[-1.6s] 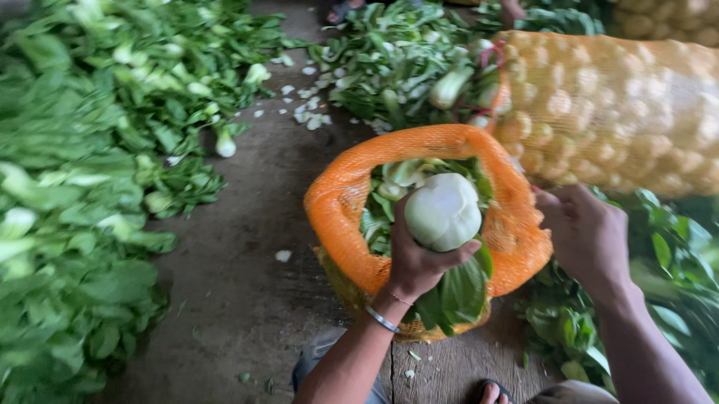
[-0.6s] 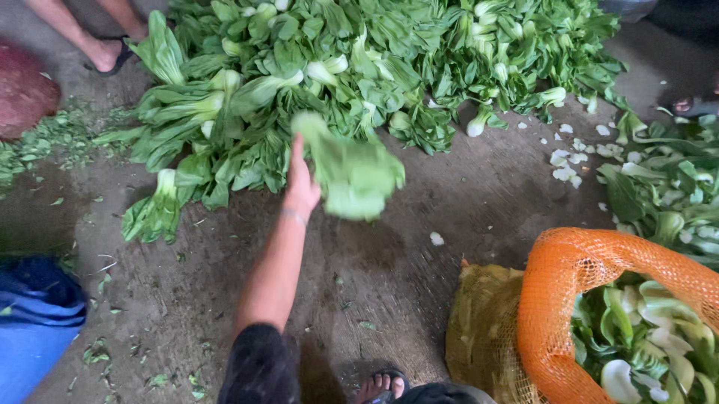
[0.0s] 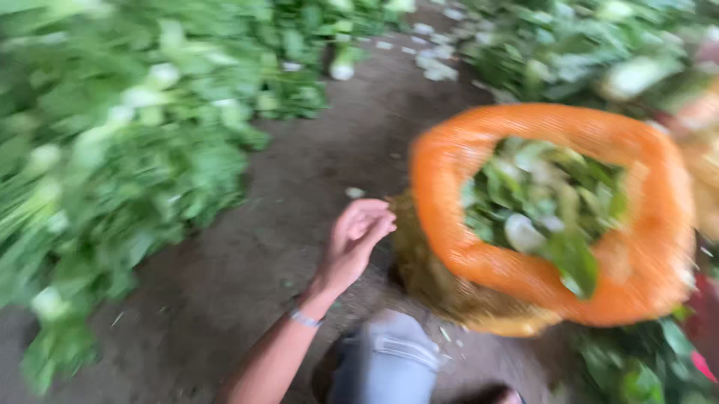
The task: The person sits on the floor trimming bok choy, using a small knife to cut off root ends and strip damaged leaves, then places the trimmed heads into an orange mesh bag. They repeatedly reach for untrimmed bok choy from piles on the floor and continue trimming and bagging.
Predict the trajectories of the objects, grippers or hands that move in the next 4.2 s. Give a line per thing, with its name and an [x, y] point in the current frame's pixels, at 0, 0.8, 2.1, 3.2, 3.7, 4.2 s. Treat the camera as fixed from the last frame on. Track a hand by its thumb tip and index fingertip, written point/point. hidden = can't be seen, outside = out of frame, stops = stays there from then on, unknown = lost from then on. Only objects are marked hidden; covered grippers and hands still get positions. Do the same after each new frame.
small knife with pink handle: hidden outside [671, 248] [654, 138] [563, 223] [566, 221]
bok choy head: hidden outside [620, 281] [493, 210] [523, 209] [517, 212]
left hand: [386, 219]/[386, 204] [441, 348]/[448, 323] [637, 314]/[626, 230] [517, 214]/[520, 183] [549, 242]/[544, 198] [544, 236]/[535, 198]
right hand: [698, 290]/[685, 291] outside [614, 277]/[663, 243] [631, 149]/[654, 164] [562, 239]/[578, 221] [565, 232]/[574, 219]

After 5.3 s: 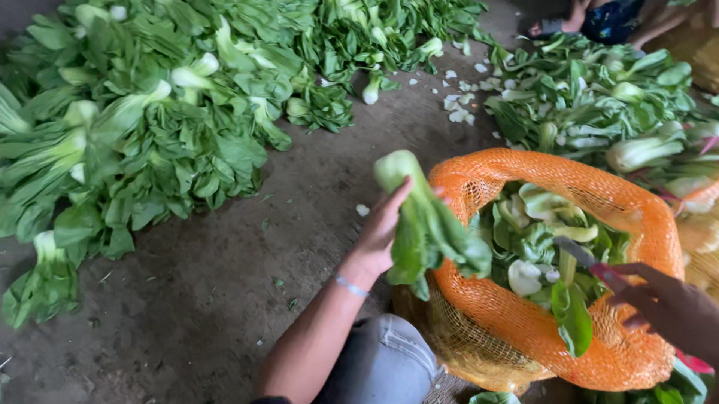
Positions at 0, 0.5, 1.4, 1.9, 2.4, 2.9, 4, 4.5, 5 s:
small knife with pink handle: [607, 275] [603, 283] outside outside outside [643, 399] [638, 325] [582, 308] [603, 300]
bok choy head: [422, 219] [343, 298] hidden hidden hidden hidden hidden hidden hidden
slender bok choy head: outside outside outside outside outside [682, 330] [565, 264] [566, 279] [571, 298]
left hand: [406, 182]/[427, 184] [331, 252]/[352, 267] outside/[540, 380] [496, 369]/[508, 338] [532, 388]/[535, 358] outside/[598, 325] [570, 292]/[558, 242] [554, 311]/[550, 266] [553, 326]/[552, 282]
right hand: [615, 289]/[612, 276] [611, 291]/[603, 277] outside outside outside [644, 343]/[622, 362] [615, 318]/[649, 314] [572, 305]/[591, 309] [613, 298]/[600, 316]

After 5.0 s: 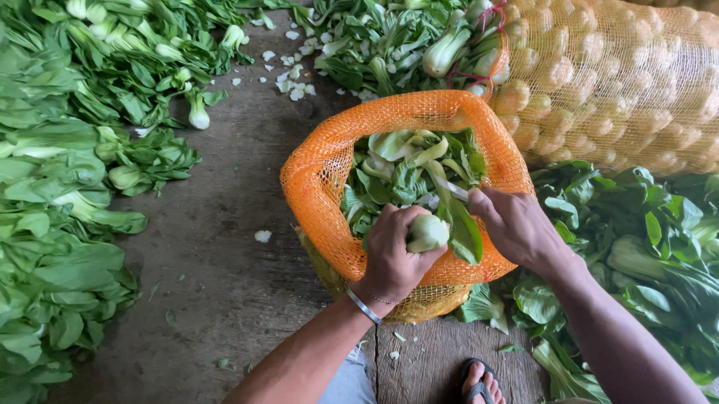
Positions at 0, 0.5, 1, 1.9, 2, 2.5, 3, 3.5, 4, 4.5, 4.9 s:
small knife with pink handle: [470, 198] [477, 184] [479, 180] [575, 377] [571, 385] [544, 312] [627, 358] [538, 224] [471, 219] [464, 221] [468, 224]
slender bok choy head: [425, 232] [319, 267] [254, 387] hidden hidden hidden hidden hidden hidden hidden hidden
large bok choy head: hidden hidden hidden hidden hidden [547, 308] [572, 341] [434, 199] [415, 207] [425, 208] [426, 213]
left hand: [446, 244]/[422, 212] [338, 217]/[339, 212] [278, 318]/[290, 318] [360, 313]/[365, 286] [385, 301]/[385, 290] [424, 307]/[425, 303] [487, 304]/[483, 296] [446, 216]/[427, 174] [444, 218]/[398, 166] [450, 232]/[411, 172] [443, 234]/[415, 183]
right hand: [473, 193]/[476, 209] [482, 173]/[482, 192] [482, 162]/[467, 186] [559, 359]/[566, 366] [559, 370]/[567, 382] [529, 293]/[567, 319] [603, 346]/[578, 331] [517, 248]/[521, 195] [460, 235]/[482, 215] [448, 238]/[469, 218] [453, 242]/[476, 221]

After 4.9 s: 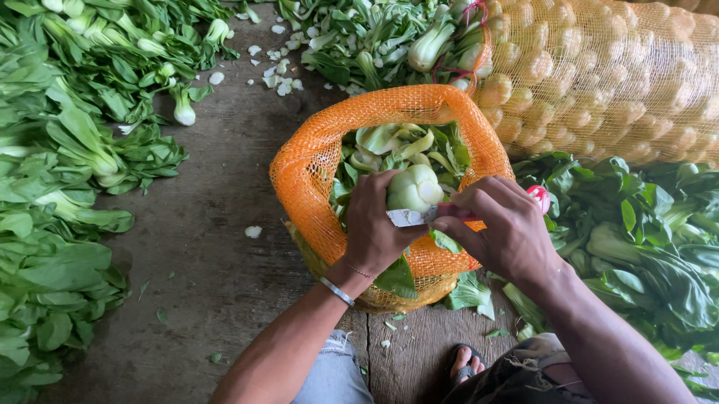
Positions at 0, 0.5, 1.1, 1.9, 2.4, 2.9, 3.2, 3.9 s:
small knife with pink handle: [452, 211] [442, 192] [442, 183] [456, 183] [453, 181] [458, 183] [451, 177] [462, 168]
left hand: [429, 222]/[401, 174] [426, 204]/[386, 170] [425, 216]/[393, 165] [417, 184]/[408, 161] [419, 178]/[403, 161] [424, 165]/[411, 151] [408, 149]/[393, 145] [439, 203]/[413, 159]
right hand: [438, 228]/[459, 208] [435, 202]/[441, 192] [421, 193]/[419, 176] [425, 201]/[436, 184] [423, 197]/[440, 201] [422, 178]/[421, 176] [414, 189]/[436, 189] [459, 175]/[469, 152]

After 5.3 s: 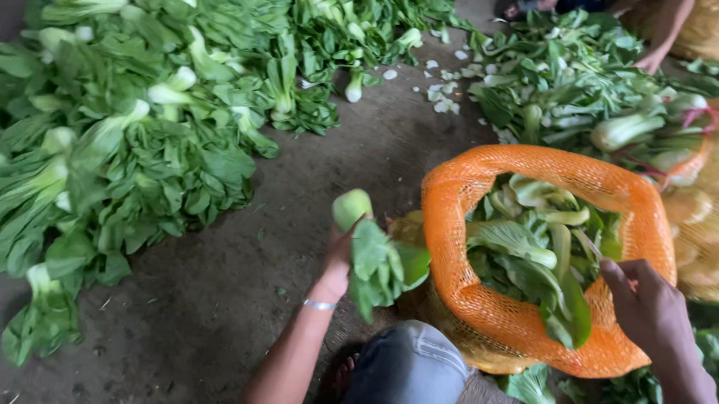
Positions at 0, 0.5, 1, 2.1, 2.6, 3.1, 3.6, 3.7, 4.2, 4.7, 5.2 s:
small knife with pink handle: [601, 260] [591, 256] hidden outside outside [527, 403] outside outside [522, 292] outside outside
large bok choy head: [371, 247] [258, 232] hidden hidden hidden hidden hidden hidden hidden hidden hidden
bunch of loose bok choy leaves: hidden hidden hidden outside outside outside outside outside [546, 256] [541, 284] [541, 284]
orange mesh bag: [545, 258] [545, 258] [545, 258] [545, 258] [545, 258] [545, 258] [545, 258] [545, 258] [540, 268] [522, 257] [530, 259]
left hand: [366, 226]/[364, 218] [218, 217]/[236, 214] [320, 206]/[342, 187] [414, 273]/[434, 302] [441, 298]/[453, 320] [484, 317]/[477, 331] [500, 343]/[489, 321] [499, 348]/[494, 312] [473, 402]/[503, 381] [476, 318]/[476, 298] [471, 326]/[474, 290]
right hand: [607, 267]/[619, 275] [588, 246]/[593, 258] unknown

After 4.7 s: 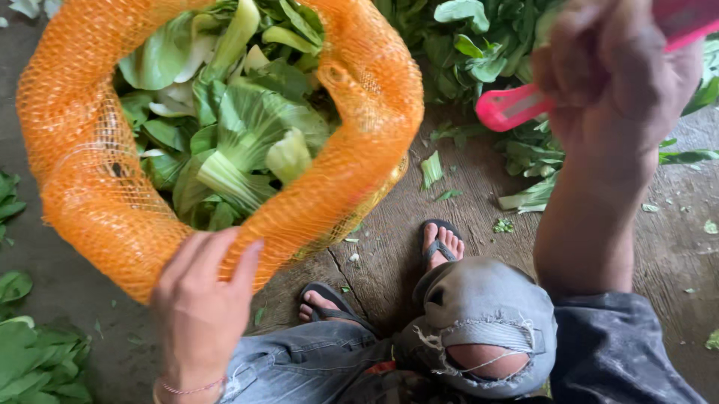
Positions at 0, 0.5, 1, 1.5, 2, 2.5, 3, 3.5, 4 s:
small knife with pink handle: [595, 73] [458, 161] [434, 163] [544, 84] [513, 200] [544, 233] [556, 143] [392, 135] [617, 221]
small bok choy leaf scraps: [431, 169] [427, 173] [427, 175] [401, 51] [236, 191] stops
long bok choy leaves with pale stalk: [534, 193] [534, 193] [534, 193] [534, 193] [534, 193] [576, 224] [476, 58] [315, 135] [315, 135]
leafy bok choy head: hidden [605, 195] [605, 195] [605, 195] [605, 195] [605, 195] [605, 195] [605, 195] [581, 202]
orange mesh bag: [222, 129] [230, 120] [234, 118] [235, 124] [238, 131] [259, 136] [241, 141] [240, 125] hidden
left hand: [258, 244]/[236, 229] [259, 261]/[225, 226] [284, 256]/[255, 220] [279, 275]/[273, 256] [225, 280]/[206, 268] [263, 285]/[249, 269] [294, 275]/[285, 255] [292, 279]/[292, 267] unknown
right hand: [576, 44]/[562, 41] [436, 178]/[438, 131] [425, 177]/[441, 154] [479, 77]/[492, 44] [492, 192]/[490, 170] [528, 222]/[530, 204] [442, 84]/outside [382, 179]/[386, 58] [606, 214]/[620, 202]

